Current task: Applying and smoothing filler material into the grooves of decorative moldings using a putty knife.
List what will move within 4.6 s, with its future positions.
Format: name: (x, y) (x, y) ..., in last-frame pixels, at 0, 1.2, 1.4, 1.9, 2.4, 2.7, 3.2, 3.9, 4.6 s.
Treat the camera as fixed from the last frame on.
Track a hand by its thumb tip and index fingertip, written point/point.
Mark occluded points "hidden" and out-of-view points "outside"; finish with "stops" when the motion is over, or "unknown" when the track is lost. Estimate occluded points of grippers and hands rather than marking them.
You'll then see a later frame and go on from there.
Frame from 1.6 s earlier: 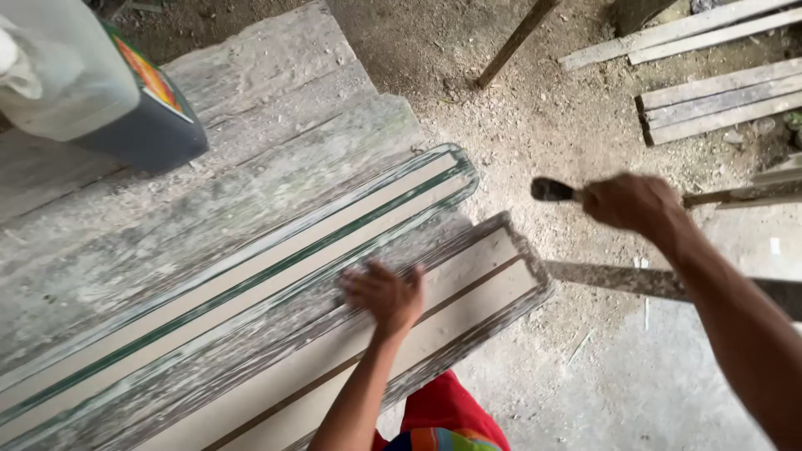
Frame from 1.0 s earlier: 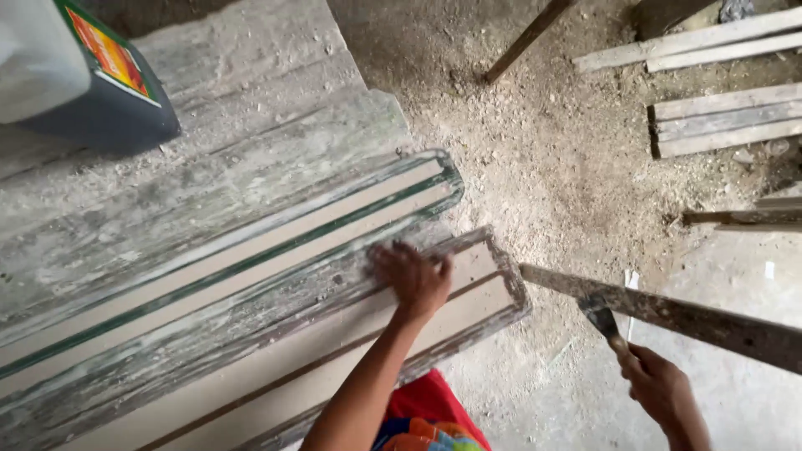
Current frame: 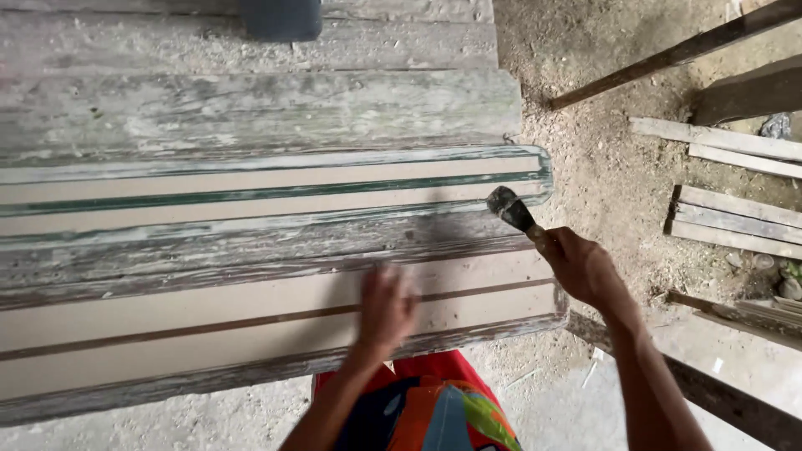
putty knife with dark blade and wooden handle: (534, 232) (314, 287) (257, 295) (326, 262) (425, 237) (315, 232) (210, 294) (246, 285) (254, 282)
left hand: (414, 290)/(405, 266) (303, 302)/(304, 283) (243, 315)/(254, 294) (303, 272)/(319, 261) (411, 246)/(416, 236) (304, 244)/(312, 224) (201, 315)/(195, 295) (241, 304)/(235, 286) (247, 307)/(240, 289)
right hand: (547, 246)/(550, 248) (373, 368)/(379, 333) (363, 389)/(371, 362) (341, 404)/(352, 380) (347, 394)/(355, 375) (260, 344)/(263, 312) (369, 274)/(370, 259) (376, 293)/(378, 259) (476, 226)/(498, 209)

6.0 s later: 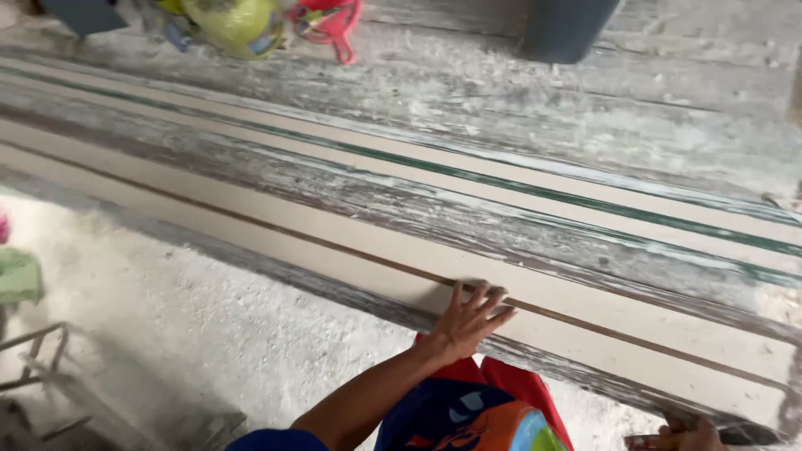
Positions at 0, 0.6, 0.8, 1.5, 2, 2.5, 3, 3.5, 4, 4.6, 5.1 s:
putty knife with dark blade and wooden handle: hidden outside outside outside outside (756, 450) (741, 442) (747, 450) (763, 404) (765, 391) (756, 426)
left hand: (482, 328)/(515, 304) (394, 278)/(379, 253) (407, 259)/(380, 237) (432, 286)/(412, 245) (717, 434)/(698, 373) (714, 434)/(715, 377) (715, 444)/(724, 363) (715, 443)/(723, 360) (715, 450)/(718, 363) (712, 444)/(724, 363) (716, 450)/(721, 368)

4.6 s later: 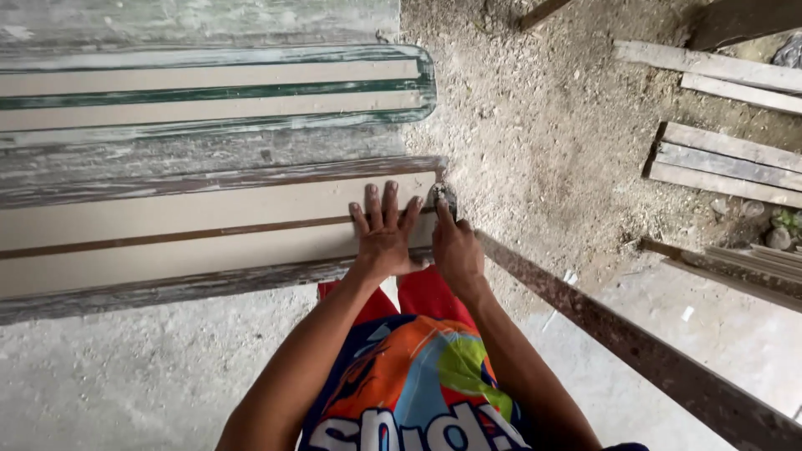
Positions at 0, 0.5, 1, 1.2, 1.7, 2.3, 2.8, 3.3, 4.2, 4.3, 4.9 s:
putty knife with dark blade and wooden handle: (446, 213) (447, 243) (456, 187) (456, 182) (490, 196) (433, 182) (478, 167) (501, 212) (445, 154) (447, 160) (449, 132)
left hand: (427, 272)/(415, 203) (428, 276)/(416, 209) (429, 263)/(407, 210) (418, 266)/(382, 217) (412, 274)/(381, 217) (412, 272)/(383, 217) (411, 275)/(384, 215) (398, 254)/(382, 226) (400, 112)/(334, 63) (400, 111)/(333, 61) (399, 108)/(336, 56)
right hand: (441, 238)/(443, 212) (440, 254)/(441, 223) (460, 180)/(453, 164) (453, 166)/(449, 157) (480, 197)/(476, 182) (439, 201)/(436, 183) (481, 173)/(486, 172) (494, 207)/(493, 189) (460, 127)/(458, 118) (460, 135)/(461, 124) (441, 135)/(449, 114)

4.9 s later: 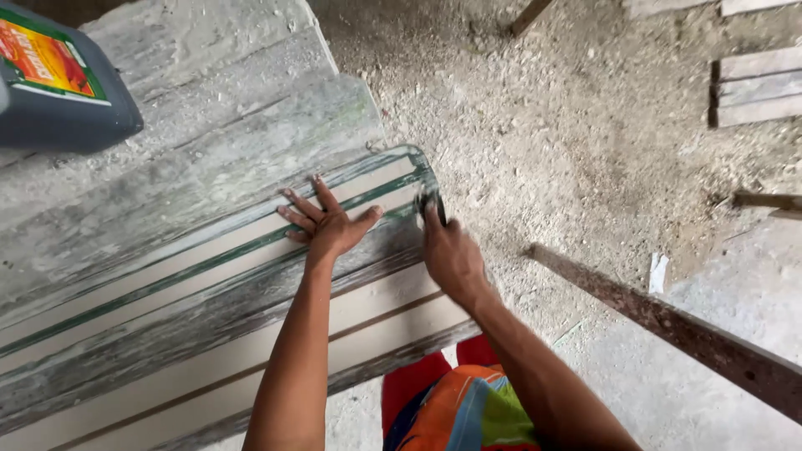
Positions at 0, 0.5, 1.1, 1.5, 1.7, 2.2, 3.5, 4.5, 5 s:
putty knife with dark blade and wooden handle: (436, 220) (429, 199) (442, 217) (440, 226) (441, 157) (475, 176) (457, 230) (475, 273) (390, 301)
left hand: (383, 211)/(313, 180) (384, 212)/(313, 179) (386, 214)/(316, 182) (384, 208)/(314, 177) (383, 210)/(315, 180) (383, 203)/(319, 172) (388, 219)/(326, 186) (366, 353)/(338, 338) (251, 368)/(209, 396)
right hand: (429, 228)/(433, 201) (424, 210)/(427, 187) (433, 214)/(433, 197) (432, 220)/(435, 192) (433, 161)/(439, 148) (457, 179)/(464, 176) (450, 201)/(449, 213) (459, 270)/(448, 243) (385, 306)/(369, 284)

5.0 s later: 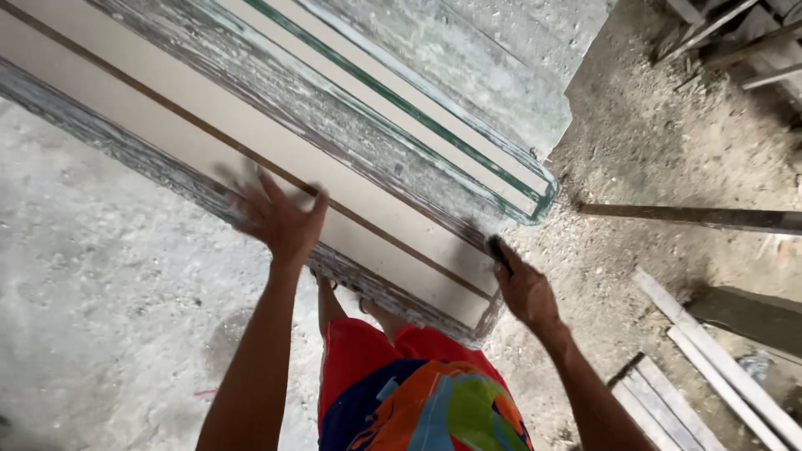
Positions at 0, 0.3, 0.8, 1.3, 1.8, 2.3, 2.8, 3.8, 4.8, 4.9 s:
putty knife with dark blade and wooden handle: (505, 262) (543, 221) (527, 210) (509, 203) (458, 166) (393, 132) (338, 99) (291, 58) (254, 41) (248, 27)
left hand: (325, 188)/(256, 166) (333, 190)/(252, 155) (335, 199)/(251, 163) (338, 200)/(256, 166) (341, 197)/(261, 165) (343, 201)/(269, 167) (342, 207)/(274, 169) (331, 212)/(269, 165) (332, 205)/(275, 165) (331, 205)/(274, 164)
right hand: (499, 260)/(499, 236) (540, 230)/(537, 207) (538, 220)/(514, 206) (503, 214)/(491, 186) (459, 184)/(451, 159) (396, 145)/(394, 125) (340, 110)/(338, 91) (294, 74)/(294, 56) (240, 41)/(245, 28) (232, 34)/(242, 23)

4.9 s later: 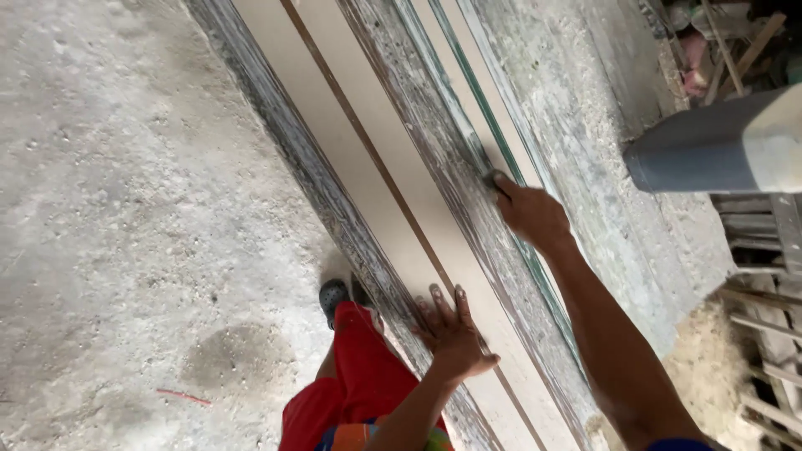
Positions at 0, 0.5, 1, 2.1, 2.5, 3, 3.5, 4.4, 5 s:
putty knife with dark blade and wooden handle: (504, 188) (480, 170) (459, 99) outside outside outside outside outside outside
left hand: (502, 359)/(452, 289) (506, 358)/(452, 294) (376, 123)/(368, 109) (314, 1)/outside outside outside outside outside outside
right hand: (493, 189)/(492, 174) (469, 170)/(472, 157) (457, 117)/(460, 107) outside outside outside outside outside outside

